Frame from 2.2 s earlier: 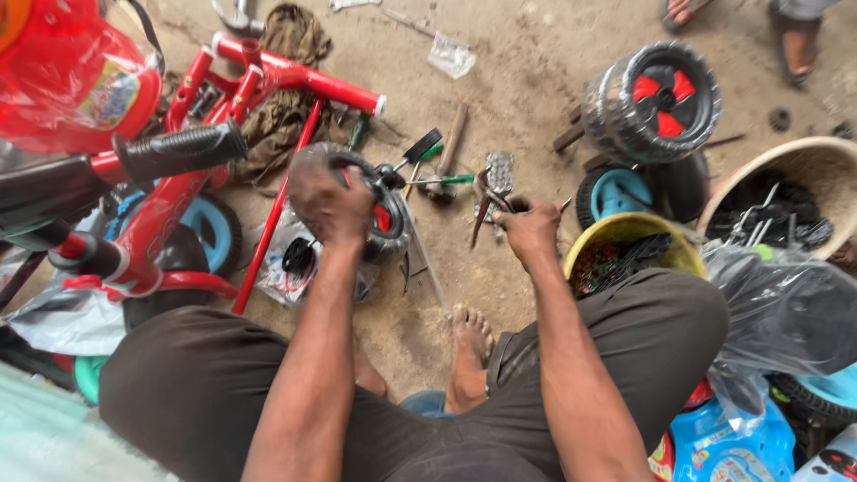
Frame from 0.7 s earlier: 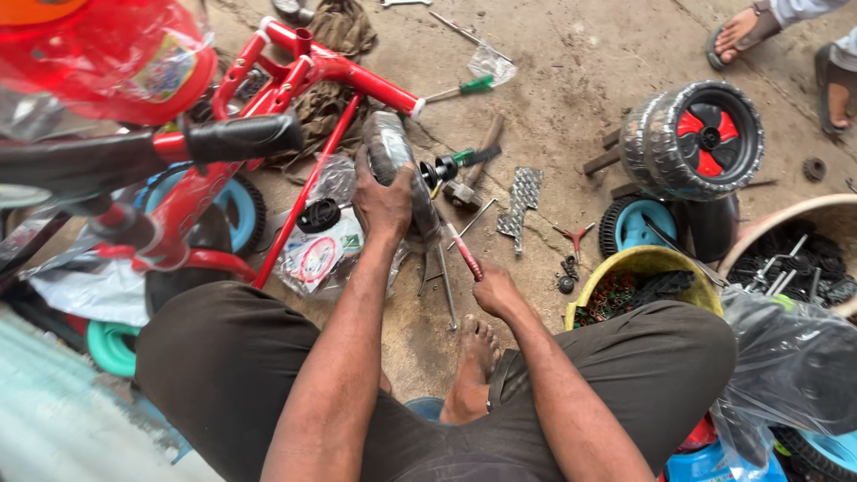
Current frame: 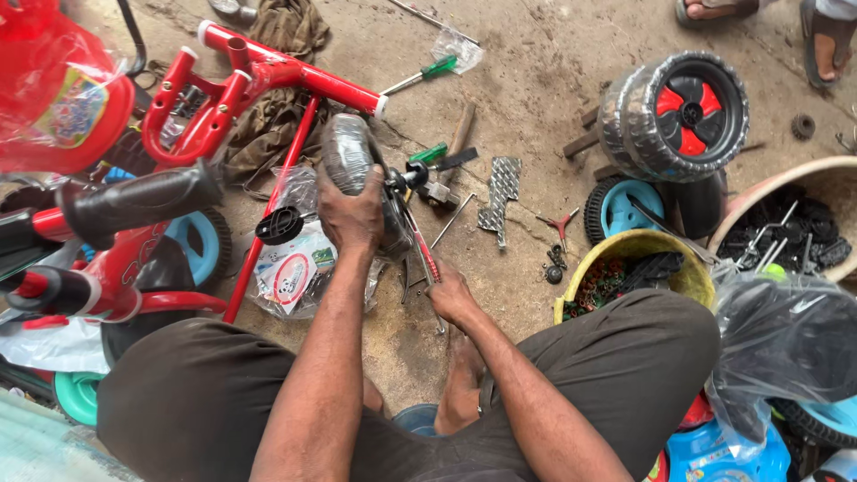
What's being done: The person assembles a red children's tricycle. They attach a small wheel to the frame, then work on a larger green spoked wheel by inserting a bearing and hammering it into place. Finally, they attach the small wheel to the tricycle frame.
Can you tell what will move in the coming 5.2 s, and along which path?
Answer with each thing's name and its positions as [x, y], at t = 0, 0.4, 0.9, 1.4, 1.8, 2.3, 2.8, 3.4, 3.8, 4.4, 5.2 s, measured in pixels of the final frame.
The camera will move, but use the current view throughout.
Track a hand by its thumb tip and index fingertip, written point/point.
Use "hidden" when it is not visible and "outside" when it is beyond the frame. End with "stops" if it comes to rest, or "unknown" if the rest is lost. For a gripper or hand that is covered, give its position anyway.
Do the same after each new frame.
small black and red wheel with pedals: [364, 181] [371, 178] [374, 168] [380, 150] [382, 152] [378, 155] [391, 165] [405, 201] [405, 175] [474, 213] [475, 261]
red-handled pliers: [420, 244] [420, 240] [417, 235] [416, 229] [418, 229] [417, 229] [416, 246] [472, 303] stops
left hand: [376, 171]/[333, 160] [386, 167]/[331, 154] [400, 170]/[344, 154] [413, 170]/[350, 146] [410, 162]/[349, 136] [403, 169]/[344, 147] [412, 179]/[353, 155] [412, 190]/[359, 172] [423, 178]/[374, 155] [486, 245]/[443, 204] [512, 279]/[473, 229]
right hand: [435, 287]/[432, 244] [436, 281]/[430, 236] [418, 275]/[426, 223] [420, 271]/[417, 250] [412, 259]/[415, 226] [412, 267]/[419, 238] [416, 285]/[420, 281] [489, 219]/[491, 218] [465, 189]/[466, 182] [540, 231]/[555, 178] [532, 253]/[517, 231]

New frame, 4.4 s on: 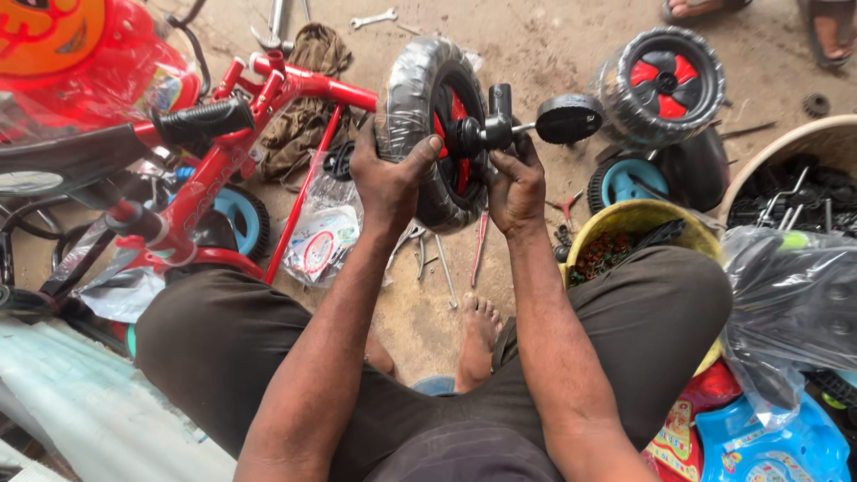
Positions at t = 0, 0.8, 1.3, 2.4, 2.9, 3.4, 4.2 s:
small black and red wheel with pedals: [437, 134] [441, 176] [496, 172] [468, 177] [469, 187] [470, 193] [847, 381]
left hand: [436, 138]/[408, 120] [454, 156]/[430, 134] [439, 182]/[412, 165] [447, 195]/[422, 144] [449, 198]/[431, 160] [454, 207]/[441, 171] [775, 280]/[788, 220]
right hand: [496, 154]/[505, 113] [491, 171]/[484, 165] [517, 157]/[505, 152] [493, 162]/[489, 162] [496, 165]/[493, 165] [504, 172]/[502, 175] [775, 380]/[763, 388]

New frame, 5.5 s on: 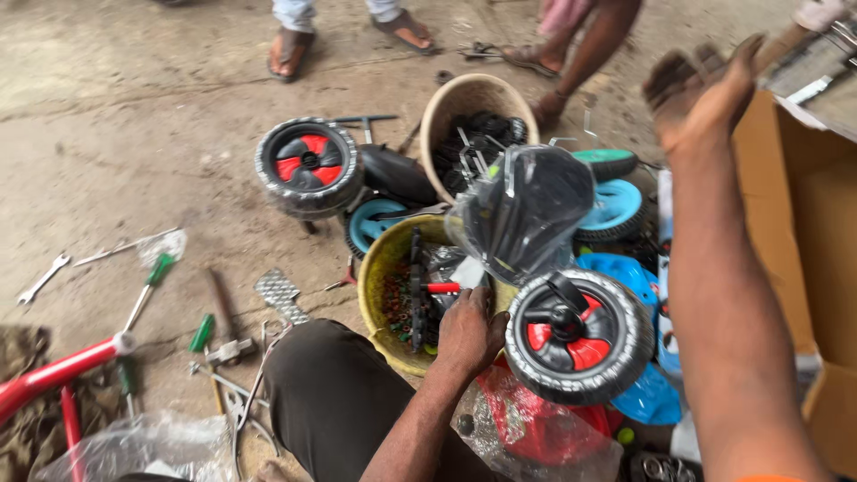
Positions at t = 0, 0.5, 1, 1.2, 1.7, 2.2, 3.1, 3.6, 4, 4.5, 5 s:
small blue and red bearing box: hidden hidden [564, 34] [347, 163] [303, 289] [307, 289] [366, 253] stops
small blue and red bearing box: hidden hidden [454, 75] [109, 239] [129, 384] outside stops
steel ball bearing: hidden hidden hidden hidden hidden hidden [217, 340] [212, 332] [203, 327] [172, 336] [198, 329]
left hand: [505, 315]/[487, 295] [480, 278]/[463, 269] [15, 142]/[83, 159] [151, 265]/[198, 254] [182, 336]/[225, 332] [197, 337]/[189, 330] [187, 345]/[193, 329] [191, 329]/[195, 317] [203, 323]/[203, 321] [183, 327]/[186, 330] [200, 326]/[205, 324]
right hand: [768, 35]/[704, 45] outside [498, 8]/outside [254, 215]/[241, 159] [192, 288]/[178, 294] [190, 297]/[185, 290] [231, 338]/[234, 327] [213, 312]/[210, 313] [207, 291]/[210, 299] [328, 328]/[327, 324] [321, 331]/[317, 339]

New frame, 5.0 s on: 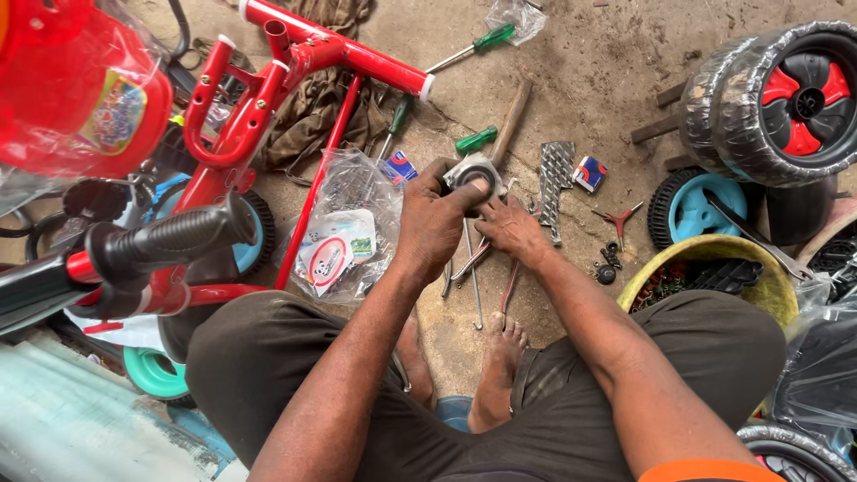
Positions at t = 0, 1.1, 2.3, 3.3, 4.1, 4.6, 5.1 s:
small blue and red bearing box: [396, 167] [396, 167] hidden hidden [416, 188] [446, 197] [546, 240]
steel ball bearing: [474, 181] [482, 214] [458, 226] [512, 198] [521, 247] stops
left hand: [482, 183]/[481, 179] [474, 217]/[469, 202] [454, 213]/[455, 220] [412, 194]/[402, 201] [383, 183]/[377, 182] [386, 158]/[454, 168] [428, 189]/[469, 192]
right hand: [502, 229]/[489, 228] [494, 215]/[495, 216] [462, 240]/[462, 227] [514, 203]/[513, 201] [411, 200]/[429, 194] [439, 215]/[450, 185] [536, 235]/[551, 209]

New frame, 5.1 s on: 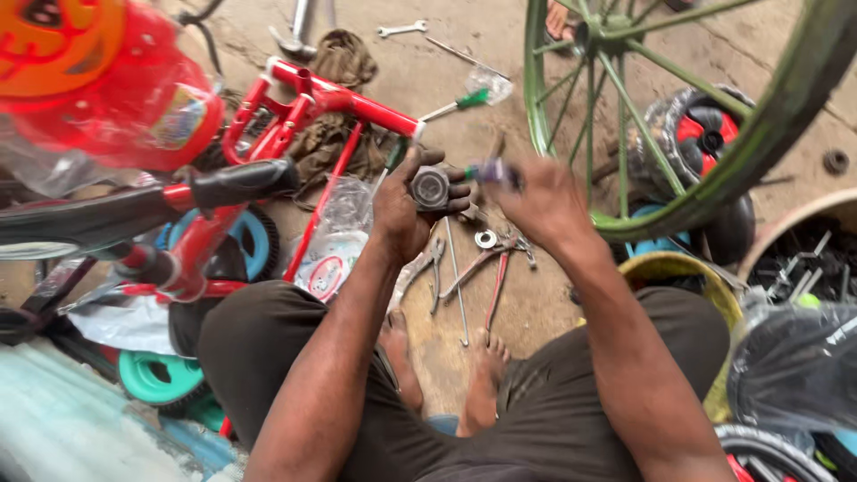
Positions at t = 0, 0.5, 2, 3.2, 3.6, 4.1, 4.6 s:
small blue and red bearing box: [493, 173] hidden hidden hidden hidden [550, 334] hidden
steel ball bearing: [430, 187] [445, 208] [458, 194] [463, 207] [476, 198] hidden hidden
small clear plastic wrapper: [430, 187] [449, 208] [459, 189] [468, 197] [493, 183] [502, 256] hidden
left hand: [409, 153]/[439, 160] [431, 172]/[451, 182] [454, 172]/[453, 197] [462, 181]/[465, 186] [471, 178]/[463, 190] [421, 153]/[414, 161] [465, 162]/[459, 171]
right hand: [487, 184]/[498, 168] [472, 217]/[470, 228] [445, 209]/[440, 206] [479, 182]/[484, 183] [503, 170]/[497, 172] [512, 249]/[516, 241] [491, 248]/[499, 238]

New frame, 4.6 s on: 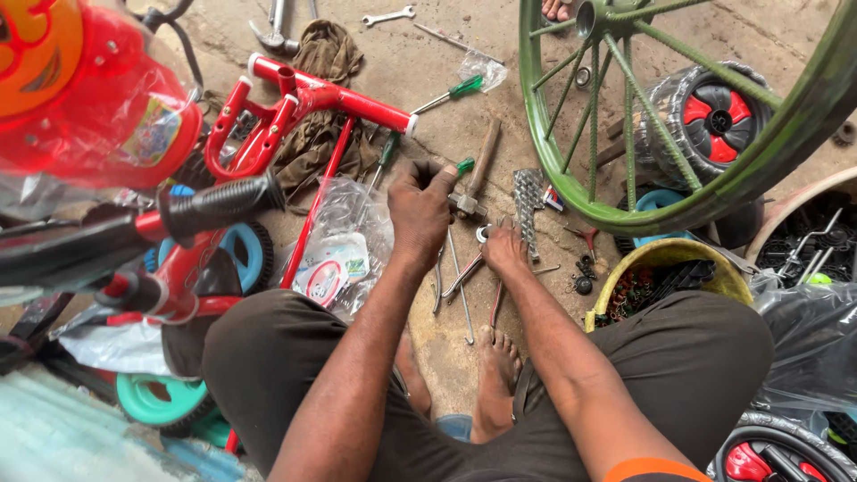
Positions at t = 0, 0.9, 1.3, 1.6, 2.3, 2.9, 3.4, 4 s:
steel ball bearing: [485, 234] [752, 6] outside hidden hidden hidden hidden outside
large green spoked wheel: [623, 27] [585, 3] outside outside [409, 9] [473, 10] [481, 33] [484, 0]
left hand: [450, 170]/[444, 179] outside outside outside outside [362, 30]/[359, 40] [406, 91]/[402, 103] [409, 79]/[394, 84]
right hand: [485, 248]/[492, 237] [742, 46]/[731, 60] outside [543, 109]/[539, 129] [561, 131]/[540, 141] [583, 130]/[561, 134] [574, 130]/[563, 130] [478, 22]/[486, 10]

